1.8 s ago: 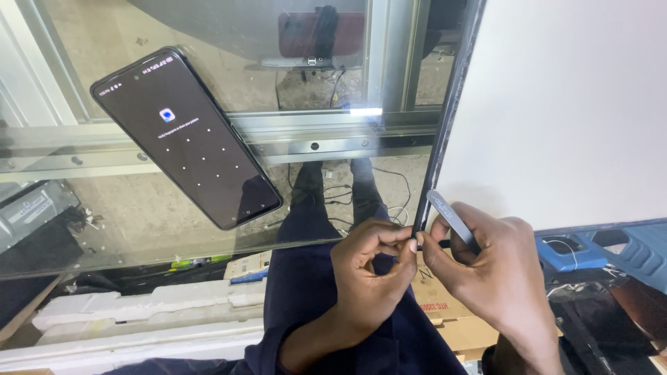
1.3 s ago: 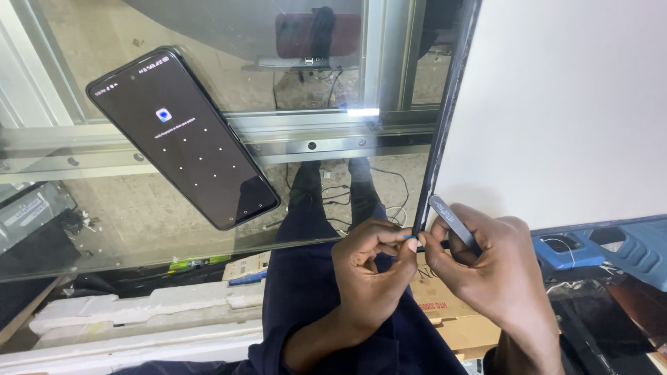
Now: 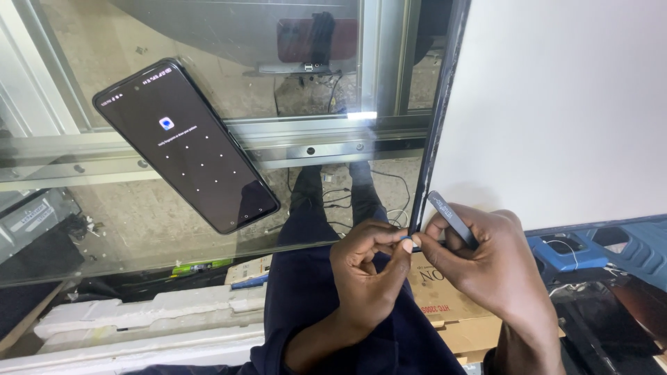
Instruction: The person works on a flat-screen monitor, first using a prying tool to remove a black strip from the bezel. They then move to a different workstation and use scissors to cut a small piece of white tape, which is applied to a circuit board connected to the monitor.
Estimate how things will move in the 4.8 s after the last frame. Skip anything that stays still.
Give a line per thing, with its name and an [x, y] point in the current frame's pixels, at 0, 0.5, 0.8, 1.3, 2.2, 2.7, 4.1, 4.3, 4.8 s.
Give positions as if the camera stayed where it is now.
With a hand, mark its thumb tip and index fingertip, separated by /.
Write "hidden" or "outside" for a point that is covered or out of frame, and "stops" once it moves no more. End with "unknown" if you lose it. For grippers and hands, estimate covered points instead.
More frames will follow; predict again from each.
white monitor panel with black bezel: [552, 115] [593, 118] outside outside outside outside outside outside outside
dark metal prying tool: [452, 219] [454, 216] [552, 249] [516, 220] [618, 223] [538, 262] outside outside [594, 310]
thin black bezel strip: [441, 115] [441, 115] [465, 143] hidden hidden hidden hidden hidden hidden
left hand: [409, 240]/[408, 234] [407, 244]/[407, 230] [402, 253]/[408, 232] [418, 257]/[405, 224] [417, 249]/[406, 230] [442, 254]/[420, 223] [639, 221]/[604, 188] [587, 266]/[580, 248] [429, 319]/[435, 286]
right hand: [417, 237]/[430, 255] [420, 235]/[436, 257] [494, 255]/[497, 271] [492, 228]/[467, 253] [604, 233]/[571, 265] [516, 263]/[482, 258] outside outside [587, 325]/[546, 300]

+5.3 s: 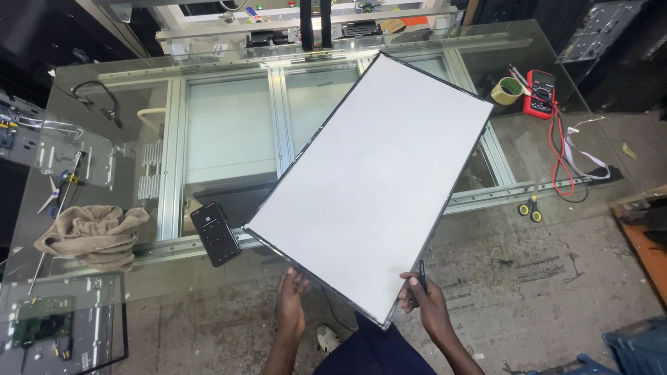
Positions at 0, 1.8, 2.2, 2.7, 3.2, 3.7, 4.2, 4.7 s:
white monitor panel with black bezel: [375, 182] [374, 159] [374, 159] hidden hidden hidden hidden hidden
left hand: [290, 272]/[289, 268] [283, 271]/[284, 260] outside outside outside outside outside outside
right hand: [412, 279]/[400, 278] [426, 204]/[419, 202] [237, 297]/[241, 297] unknown

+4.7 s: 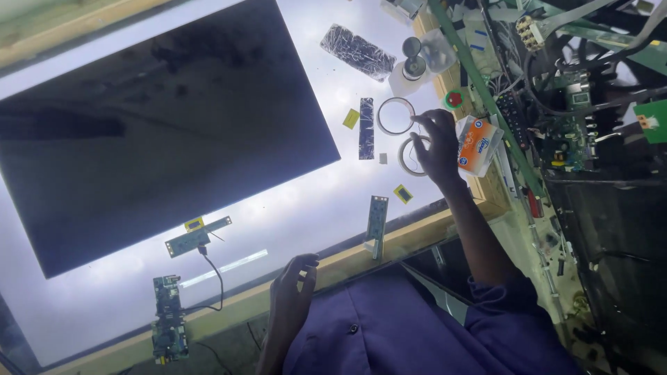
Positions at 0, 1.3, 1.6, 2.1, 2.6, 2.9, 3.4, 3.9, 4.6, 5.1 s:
roll of white tape: [417, 155] [410, 205] [416, 197] [419, 193] [419, 197] [420, 199] [418, 199] [415, 203] [427, 173] hidden
small piece of white tape: hidden hidden hidden hidden hidden hidden hidden hidden [346, 226] [305, 345]
left hand: [309, 271]/[318, 262] [393, 218]/[399, 196] [417, 230]/[408, 216] [413, 235]/[414, 235] [413, 230]/[409, 224] [419, 232]/[408, 236] [404, 229]/[406, 226] [401, 229]/[405, 231] [349, 230]/[348, 234] [304, 351]/[300, 345]
right hand: [414, 131]/[413, 118] [429, 239]/[413, 210] [418, 235]/[414, 205] [417, 227]/[416, 200] [415, 230]/[411, 204] [416, 230]/[409, 209] [411, 230]/[405, 213] [404, 235]/[406, 223] [418, 191]/[418, 184] unknown

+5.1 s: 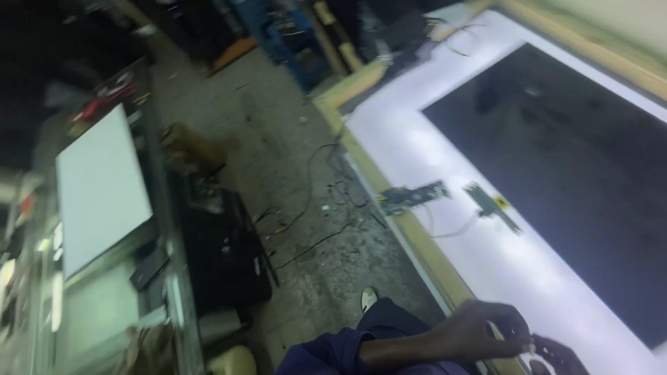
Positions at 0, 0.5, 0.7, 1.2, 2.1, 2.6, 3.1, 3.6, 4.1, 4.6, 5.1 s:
small piece of white tape: [529, 345] [322, 271] [252, 256] [200, 161] [133, 130] [118, 117] [137, 85] [201, 118] [198, 145] [208, 168] [269, 215]
black and yellow scissors: hidden hidden hidden hidden [138, 91] [138, 87] [160, 102] [209, 141] [207, 171] [214, 195] [269, 241]
left hand: [524, 344]/[522, 338] [287, 273]/[291, 269] [242, 256]/[241, 257] [185, 163]/[188, 163] [132, 132]/[133, 133] [116, 119]/[118, 122] [136, 87]/[135, 89] [199, 119]/[196, 121] [198, 146]/[192, 147] [208, 168]/[203, 168] [268, 214]/[263, 216]

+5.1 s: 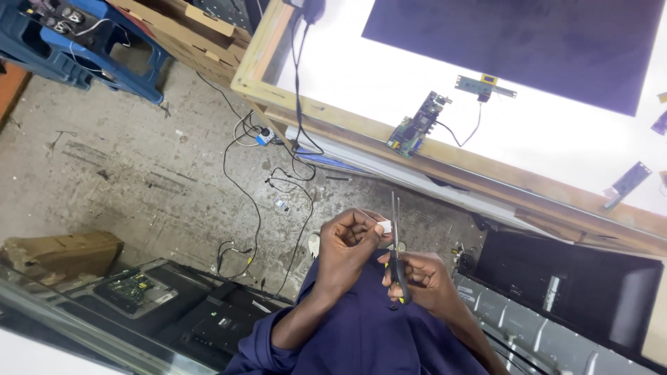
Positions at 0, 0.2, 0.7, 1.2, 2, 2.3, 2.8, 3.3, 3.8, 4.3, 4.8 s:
small piece of white tape: [385, 226] [451, 225] [514, 229] [513, 225] [518, 226] [539, 226] [578, 200] [592, 127] [605, 105] [630, 108] [637, 122]
black and yellow scissors: [396, 253] [450, 257] [491, 263] [485, 256] [488, 257] [503, 258] [543, 242] [576, 170] [586, 156] stops
left hand: [381, 227]/[377, 233] [446, 226]/[441, 234] [512, 229]/[506, 234] [511, 222]/[505, 229] [517, 224]/[508, 231] [538, 225]/[531, 231] [576, 196]/[568, 205] [595, 121]/[581, 131] [616, 94]/[602, 105] [644, 96]/[629, 107] [643, 113]/[632, 120]
right hand: [386, 289]/[379, 264] [442, 295]/[432, 265] [486, 296]/[478, 268] [480, 290]/[473, 266] [486, 288]/[479, 270] [506, 291]/[495, 266] [552, 269]/[534, 232] [577, 178]/[585, 171] [610, 120]/[601, 120] [627, 117]/[620, 119] [644, 124]/[637, 130]

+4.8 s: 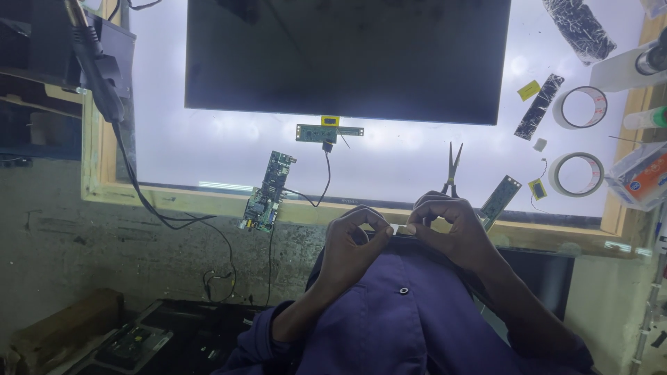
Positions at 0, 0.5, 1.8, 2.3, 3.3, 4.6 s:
small piece of white tape: [397, 229] [379, 205] [294, 117] [308, 115] [335, 113] [341, 122]
short thin wire: [346, 142] [346, 142] [342, 136] [367, 141] [367, 141] [351, 134]
left hand: [391, 228]/[387, 231] [378, 211]/[379, 214] [292, 118]/[296, 115] [308, 116]/[312, 113] [332, 110]/[332, 113] [322, 117]/[328, 113]
right hand: [408, 226]/[408, 228] [434, 212]/[434, 215] [341, 134]/[345, 119] [362, 136]/[369, 124] [350, 134]/[351, 131] [347, 125]/[348, 127]

